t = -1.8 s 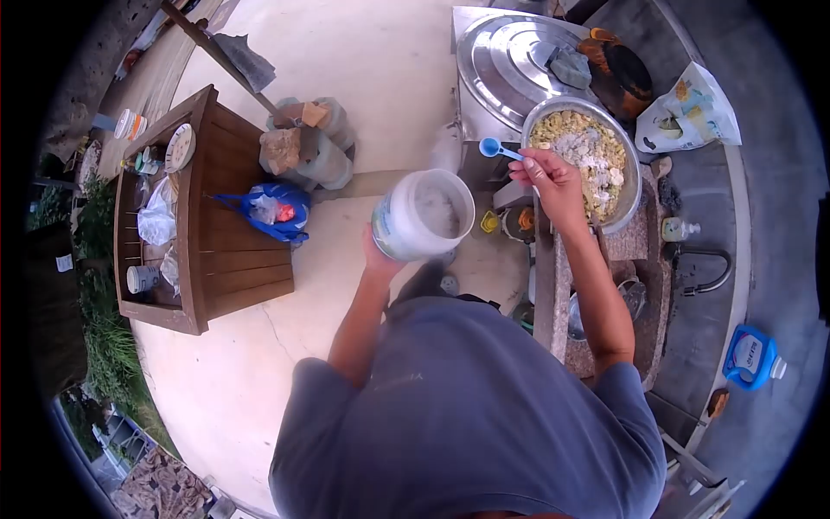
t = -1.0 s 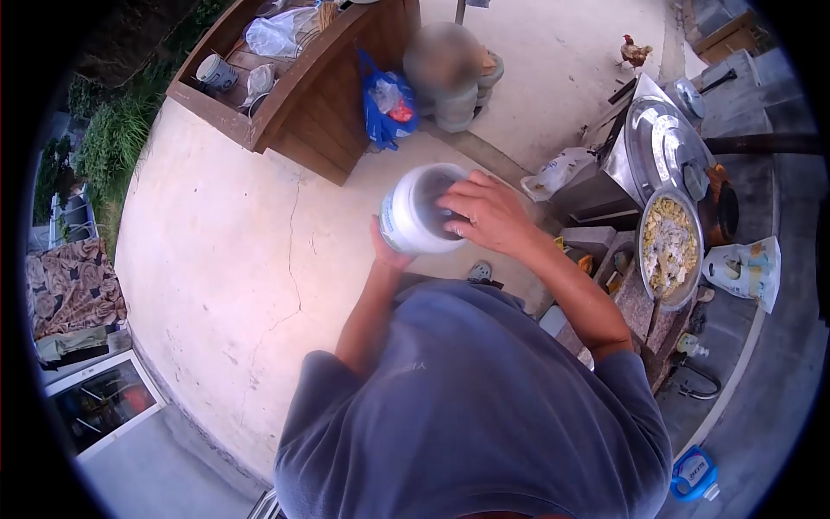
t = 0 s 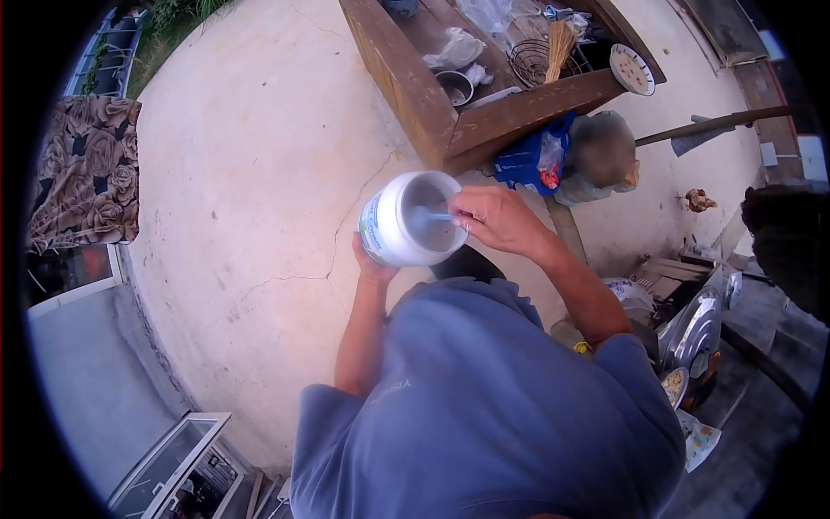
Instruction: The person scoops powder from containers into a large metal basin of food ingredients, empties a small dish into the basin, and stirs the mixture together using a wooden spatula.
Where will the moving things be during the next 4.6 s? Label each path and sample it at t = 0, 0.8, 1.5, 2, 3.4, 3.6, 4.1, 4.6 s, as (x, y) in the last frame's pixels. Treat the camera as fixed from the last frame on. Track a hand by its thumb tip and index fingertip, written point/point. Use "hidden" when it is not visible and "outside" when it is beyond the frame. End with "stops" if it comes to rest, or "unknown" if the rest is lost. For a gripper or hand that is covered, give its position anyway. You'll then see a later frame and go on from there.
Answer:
white milk powder jar: (411, 221) (437, 30) (419, 1) stops
small blue scoop: (428, 217) (479, 13) outside hidden (454, 3) outside (456, 4) (461, 6)
light blue jar lid: hidden hidden outside (423, 8) (425, 14) (423, 19) stops
left hand: (348, 231)/(385, 205) (375, 6)/(409, 8) outside (425, 7)/outside (422, 18)/outside (411, 18)/outside (418, 19)/outside (412, 19)/(443, 1)
right hand: (458, 220)/(459, 212) (483, 15)/(486, 11) (449, 0)/outside (439, 7)/(439, 4) (461, 11)/(461, 10) (456, 9)/(457, 7) (441, 8)/(448, 10) (444, 10)/(450, 13)

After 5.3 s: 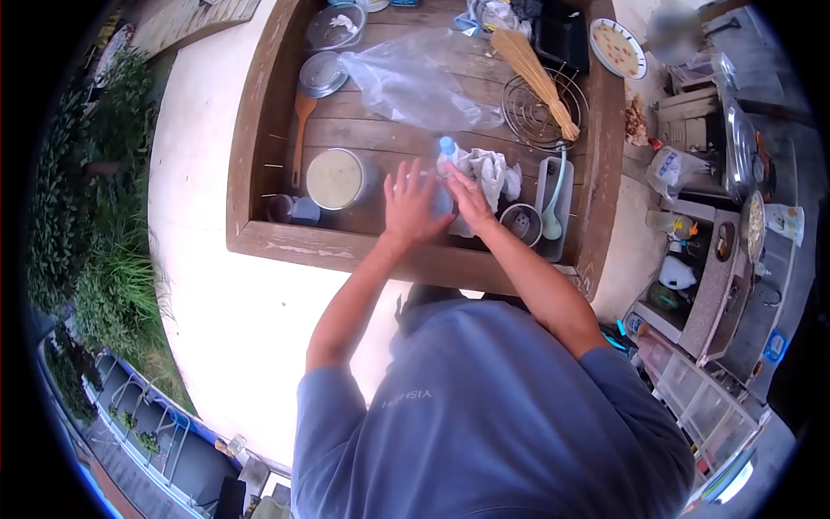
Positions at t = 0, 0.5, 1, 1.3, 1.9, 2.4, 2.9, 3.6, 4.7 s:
small blue scoop: (447, 148) (446, 150) (385, 151) (386, 162) (391, 173) (395, 183) (357, 176) hidden hidden
round beige lid: (335, 178) (335, 178) (334, 175) (335, 176) (340, 176) (342, 180) (337, 177) (365, 191) (685, 339)
left hand: (444, 220)/(431, 168) (435, 228)/(449, 186) (350, 203)/(346, 148) (351, 207)/(348, 149) (352, 207)/(345, 148) (349, 206)/(344, 146) (339, 205)/(344, 147) (349, 205)/(349, 151) (724, 240)/(727, 221)
right hand: (450, 178)/(445, 165) (449, 179)/(445, 166) (395, 194)/(391, 166) (398, 201)/(392, 178) (404, 208)/(397, 186) (411, 216)/(401, 196) (376, 209)/(361, 189) (570, 273)/(564, 256) (625, 386)/(624, 381)

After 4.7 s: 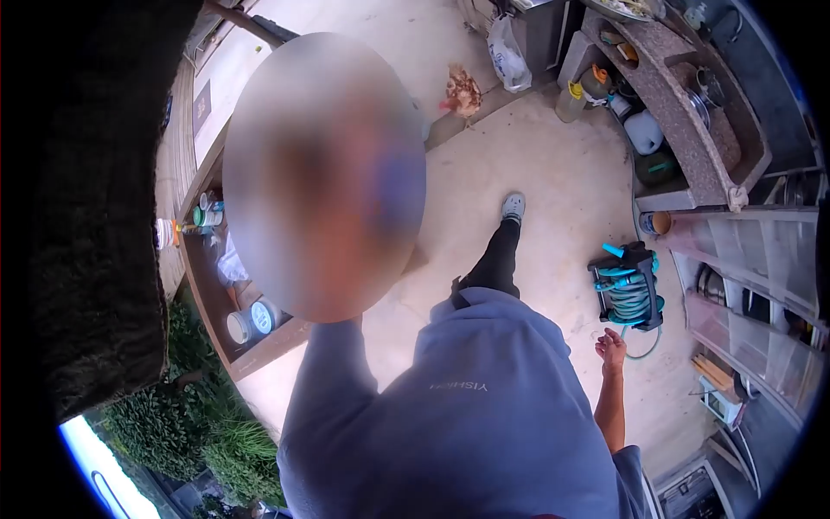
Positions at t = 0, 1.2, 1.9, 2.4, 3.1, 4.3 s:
large metal basin of food: (629, 6) (629, 6) outside (620, 7) stops
long-handled stirring spatula: hidden (642, 0) outside outside (661, 3) (657, 4)
left hand: (383, 113)/(368, 96) outside outside outside/(596, 8) outside/(599, 4) (599, 4)/(600, 12)
right hand: (605, 335)/(604, 328) (665, 19)/(655, 6) outside outside (669, 3)/outside (666, 10)/(666, 9)

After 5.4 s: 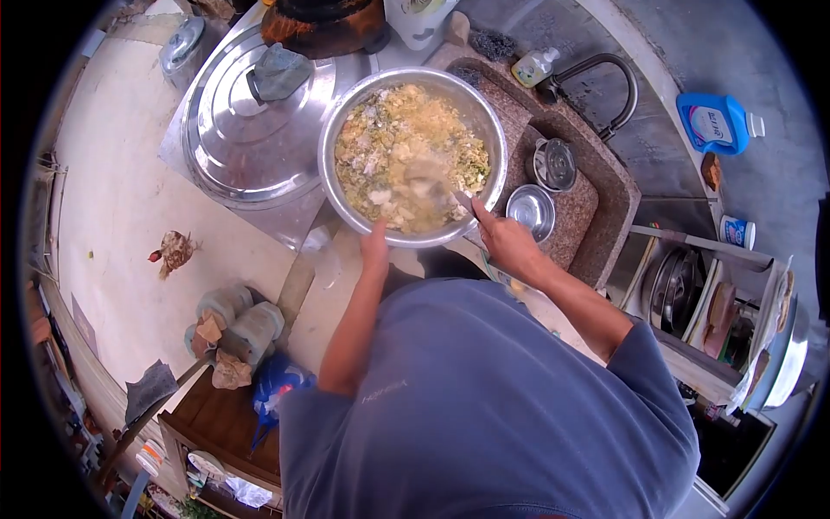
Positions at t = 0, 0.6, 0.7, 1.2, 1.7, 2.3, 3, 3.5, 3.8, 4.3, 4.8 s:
long-handled stirring spatula: (451, 192) (442, 162) (434, 153) (420, 151) (430, 200) (444, 181) (441, 144) (435, 172) (419, 117) (469, 121) (438, 122)
right hand: (485, 232)/(481, 203) (465, 195)/(461, 170) (453, 180)/(449, 157) (445, 183)/(437, 158) (477, 231)/(450, 209) (491, 212)/(469, 189) (471, 176)/(467, 151) (467, 197)/(460, 172) (432, 142)/(431, 132) (487, 145)/(485, 131) (461, 142)/(450, 116)

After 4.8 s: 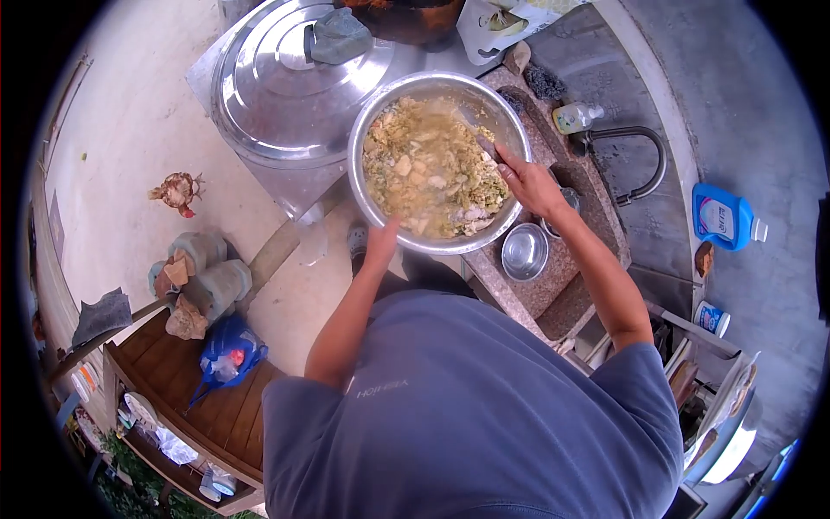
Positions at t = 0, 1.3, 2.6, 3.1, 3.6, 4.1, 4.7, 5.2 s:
long-handled stirring spatula: (485, 143) (482, 150) (480, 170) (510, 179) (477, 180) (475, 133) (476, 170) (448, 172)
left hand: (398, 215)/(396, 212) (369, 176)/(367, 172) (394, 216)/(395, 212) (395, 217)/(395, 215) (397, 218)/(392, 207) stops
right hand: (501, 169)/(498, 141) (495, 184)/(499, 157) (489, 199)/(494, 172) (526, 219)/(528, 191) (490, 188)/(488, 197) (489, 172)/(483, 144) (485, 204)/(489, 179) (466, 207)/(464, 182)

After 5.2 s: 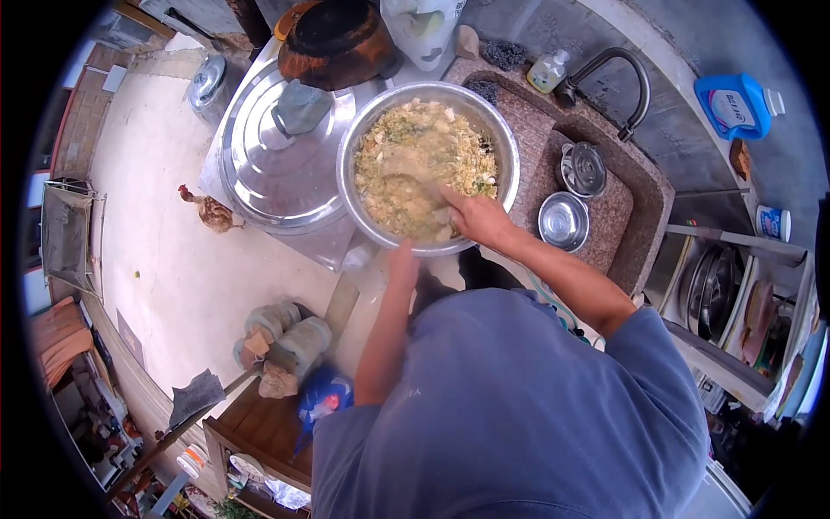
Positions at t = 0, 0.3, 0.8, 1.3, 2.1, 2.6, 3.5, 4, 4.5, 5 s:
large metal basin of food: (428, 169) (427, 168) (425, 169) (424, 170) (425, 169) (415, 173) (409, 175) (410, 177) (419, 177) (420, 176)
long-handled stirring spatula: (427, 186) (465, 162) (441, 170) (448, 158) (454, 141) (441, 114) (434, 174) (475, 148) (483, 213) (450, 184)
left hand: (411, 241)/(407, 234) (411, 242)/(408, 236) (411, 239)/(410, 236) (411, 239)/(411, 235) (412, 241)/(412, 237) (408, 239)/(414, 242) (430, 242)/(436, 240) (381, 237)/(385, 231) (401, 244)/(403, 238) (401, 245)/(402, 243)
right hand: (455, 210)/(447, 188) (488, 186)/(484, 166) (476, 199)/(463, 175) (470, 184)/(464, 161) (481, 160)/(469, 140) (479, 114)/(458, 101) (467, 197)/(453, 171) (516, 178)/(499, 150) (494, 221)/(487, 214) (470, 204)/(460, 175)

